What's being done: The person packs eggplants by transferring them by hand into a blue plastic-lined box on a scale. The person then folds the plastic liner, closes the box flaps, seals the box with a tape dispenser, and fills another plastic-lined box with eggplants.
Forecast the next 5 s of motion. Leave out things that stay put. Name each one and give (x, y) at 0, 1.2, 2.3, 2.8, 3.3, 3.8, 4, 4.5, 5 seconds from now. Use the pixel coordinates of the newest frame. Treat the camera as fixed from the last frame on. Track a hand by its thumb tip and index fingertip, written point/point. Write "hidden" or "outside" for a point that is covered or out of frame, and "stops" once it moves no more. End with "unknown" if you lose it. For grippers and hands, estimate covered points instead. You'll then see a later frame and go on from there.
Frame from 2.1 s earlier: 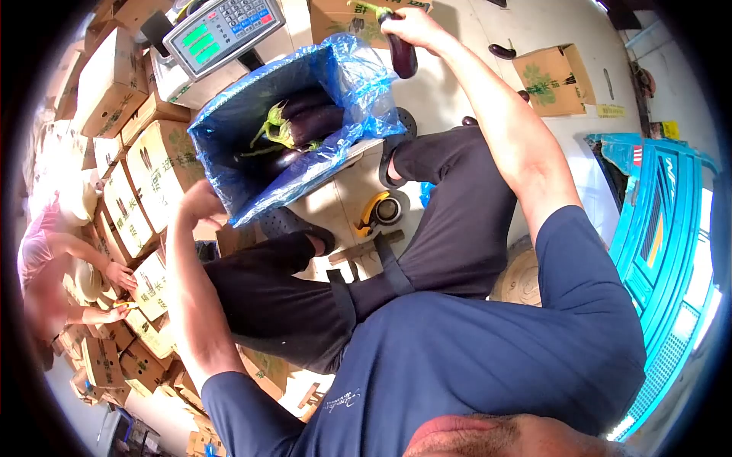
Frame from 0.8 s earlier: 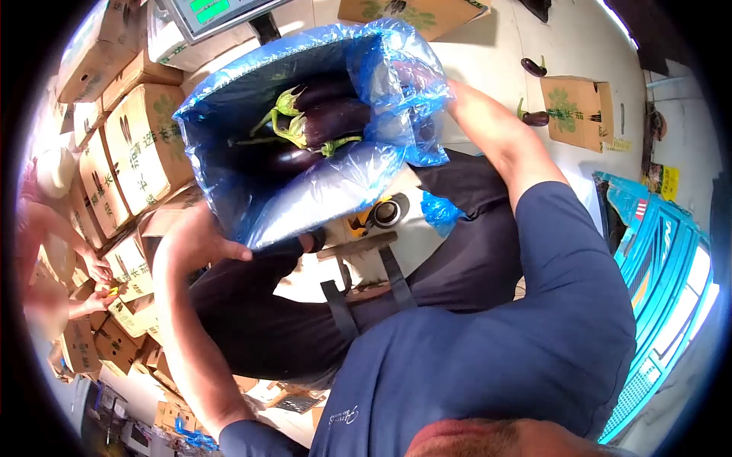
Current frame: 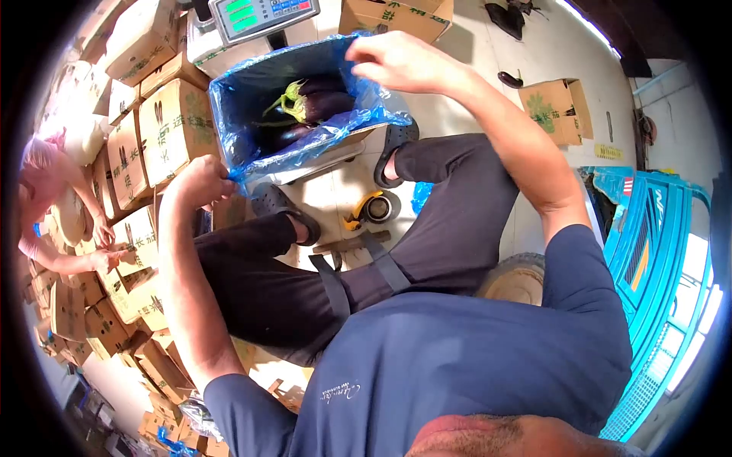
plump eggplant with leafy green cap: (323, 107) (316, 118) (313, 122) (313, 116) (312, 110) (322, 116) (322, 116) (322, 116) hidden
left hand: (236, 187)/(226, 190) (302, 134)/(293, 137) (293, 143)/(296, 138) (293, 132)/(296, 119) (302, 121)/(283, 124) (225, 73)/(210, 57) (242, 176)/(232, 115) (231, 134)/(231, 138) (243, 176)/(252, 156)
right hand: (357, 73)/(351, 60) (327, 126)/(313, 106) (310, 130)/(310, 114) (318, 121)/(316, 109) (312, 119)/(315, 112) (378, 32)/(379, 28) (388, 100)/(382, 88) (352, 79)/(359, 88) (339, 18)/(336, 19)

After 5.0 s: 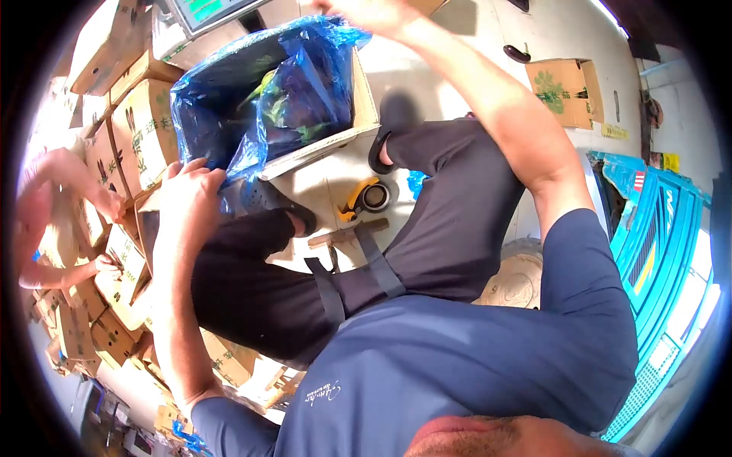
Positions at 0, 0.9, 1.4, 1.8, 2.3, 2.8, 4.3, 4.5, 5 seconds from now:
blue plastic liner bag: (265, 103) (247, 114) (248, 113) (243, 114) (256, 105) (245, 96) (285, 106) (300, 96) (309, 94)
left hand: (217, 197)/(224, 173) (202, 170)/(167, 137) (195, 199)/(195, 191) (204, 149)/(203, 147) (242, 74)/(250, 62) (184, 83)/(139, 48) (193, 137)/(191, 100) (252, 165)/(254, 109) (311, 124)/(325, 90)
right hand: outside (290, 96)/(276, 95) (306, 120)/(285, 68) (293, 151)/(279, 127) (287, 124)/(307, 93) (244, 89)/(236, 97) (298, 149)/(317, 141) (302, 146)/(323, 144) (353, 72)/(356, 61)

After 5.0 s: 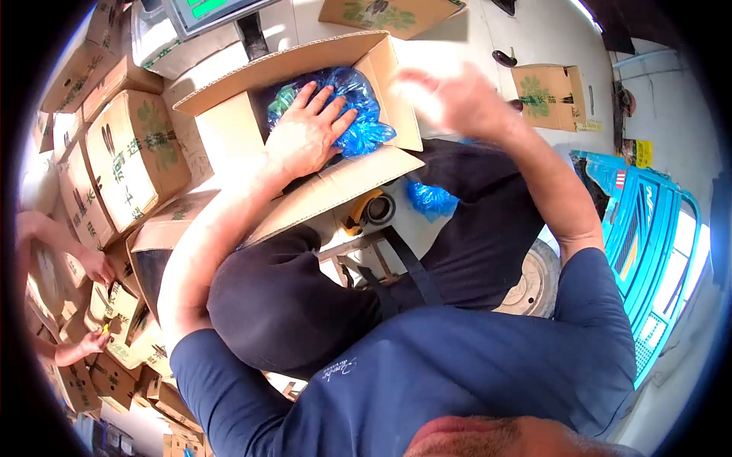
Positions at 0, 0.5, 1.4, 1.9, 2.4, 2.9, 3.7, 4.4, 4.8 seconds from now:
printed cardboard box of eggplants: (300, 135) (300, 133) (297, 132) (298, 122) (293, 123) (297, 124) (289, 118) (302, 114) (302, 114)
blue plastic liner bag: (332, 112) (318, 121) (318, 121) (318, 121) (318, 121) hidden hidden hidden hidden
yellow tape dispenser: (371, 209) (371, 209) (371, 209) (371, 209) (371, 209) (371, 207) (340, 99) (338, 103) (340, 105)
left hand: (336, 146)/(353, 109) (311, 115)/(309, 75) (283, 155)/(284, 124) (309, 129)/(287, 83) (321, 125)/(305, 76) (315, 117)/(311, 83) (304, 121)/(294, 74) (257, 120)/(276, 124) (273, 115)/(285, 114)
right hand: (407, 100)/(406, 87) (345, 158)/(344, 133) (369, 152)/(361, 132) (353, 74)/(365, 62) (389, 65)/(362, 76) (372, 200)/(370, 196) (372, 102)/(372, 62) (372, 111)/(370, 72) (375, 116)/(373, 72)

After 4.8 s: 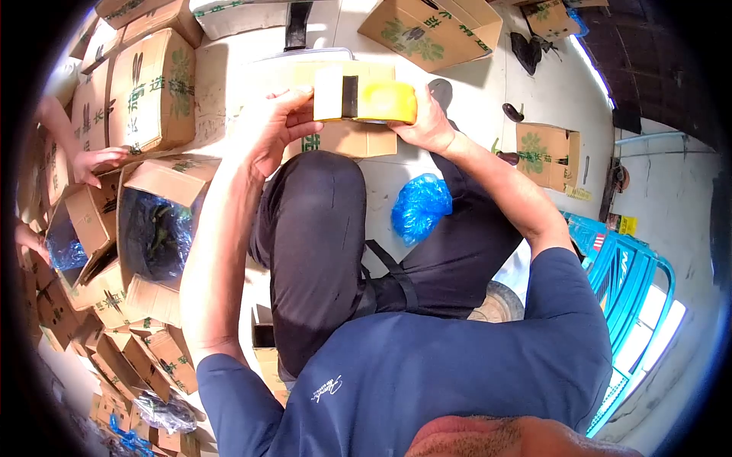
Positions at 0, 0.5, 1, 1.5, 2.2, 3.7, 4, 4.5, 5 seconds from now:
yellow tape dispenser: (365, 98) (357, 101) (325, 97) (291, 102) (295, 95) (447, 109) (423, 112) (411, 108) (386, 119)
left hand: (307, 86)/(316, 91) (281, 91)/(281, 96) (170, 122)/(176, 128) (216, 123)/(221, 125) (224, 97)/(238, 85) (375, 122)/(371, 67) (385, 130)/(386, 72) (412, 118)/(412, 82) (393, 75)/(391, 55)
right hand: (387, 123)/(398, 84) (386, 126)/(394, 82) (369, 115)/(372, 74) (352, 105)/(347, 70) (349, 104)/(347, 71) (470, 123)/(471, 98) (433, 124)/(439, 104) (396, 125)/(397, 96) (378, 122)/(372, 108)

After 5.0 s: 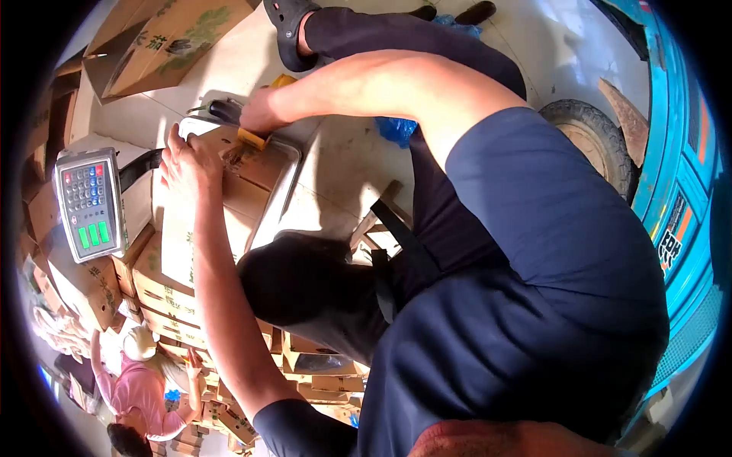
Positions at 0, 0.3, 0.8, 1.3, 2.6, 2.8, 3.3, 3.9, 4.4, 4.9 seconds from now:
printed cardboard box of eggplants: (217, 206) (214, 205) (219, 205) (218, 215) outside outside outside outside stops
yellow tape dispenser: (261, 120) (261, 92) (277, 90) (340, 178) stops
open printed cardboard box: (166, 46) (166, 46) (166, 46) (166, 46) (166, 46) (166, 46) (166, 46) (166, 46) (148, 36) (138, 188)
blue plastic liner bag: hidden hidden hidden hidden hidden outside outside outside outside (201, 79)
left hand: (192, 137)/(174, 126) (189, 129)/(168, 129) (181, 275)/(165, 280) (173, 284)/(182, 260) (178, 11)/(237, 8) outside outside (230, 131)/(222, 119) (241, 283)/(239, 270) (206, 340)/(200, 322)
right hand: (265, 122)/(249, 119) (278, 115)/(273, 97) (272, 124)/(268, 113) (337, 172)/(318, 171) outside outside outside outside (208, 12)/outside (205, 26)/outside

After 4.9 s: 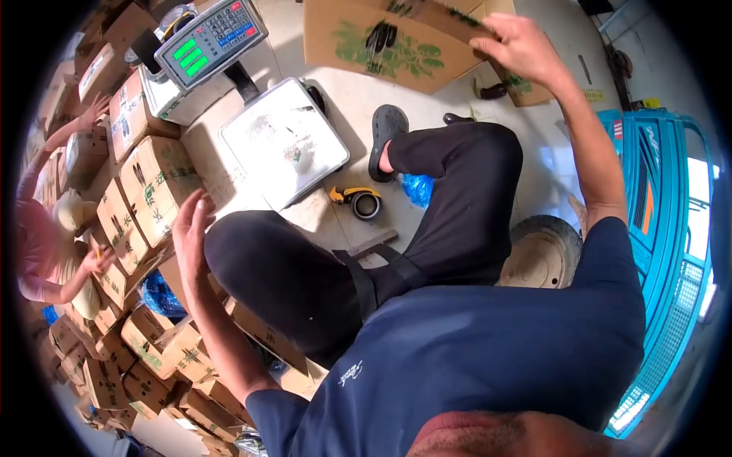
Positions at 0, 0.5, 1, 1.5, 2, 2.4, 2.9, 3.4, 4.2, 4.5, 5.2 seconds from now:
purple eggplant with green stem: (315, 98) (315, 98) (316, 99) (350, 100) (388, 81) (389, 85) (382, 26) (478, 25) (372, 79) (354, 84) hidden
open printed cardboard box: (400, 40) (262, 145) (276, 140) (275, 140) (273, 136) stops
blue plastic liner bag: (316, 68) (279, 146) (272, 172) (280, 172) (277, 171) (274, 172) (277, 161) (270, 148) (277, 167) (294, 160) (277, 122)
left hand: (201, 201)/(202, 191) (262, 213)/(245, 173) (271, 168)/(251, 163) (259, 153)/(249, 153) (265, 161)/(260, 152) (283, 168)/(281, 154) (276, 152)/(272, 139) (275, 156)/(271, 144) (271, 163)/(269, 133) (278, 167)/(275, 148) (200, 143)/(201, 137)
right hand: (474, 40)/(483, 31) (333, 162)/(331, 145) (315, 98)/(322, 90) (343, 89)/(347, 91) (379, 74)/(380, 68) (387, 85)/(395, 82) (393, 21)/(372, 35) (502, 27)/(451, 28) (378, 90)/(382, 84) (355, 74)/(359, 72) (279, 91)/(279, 87)

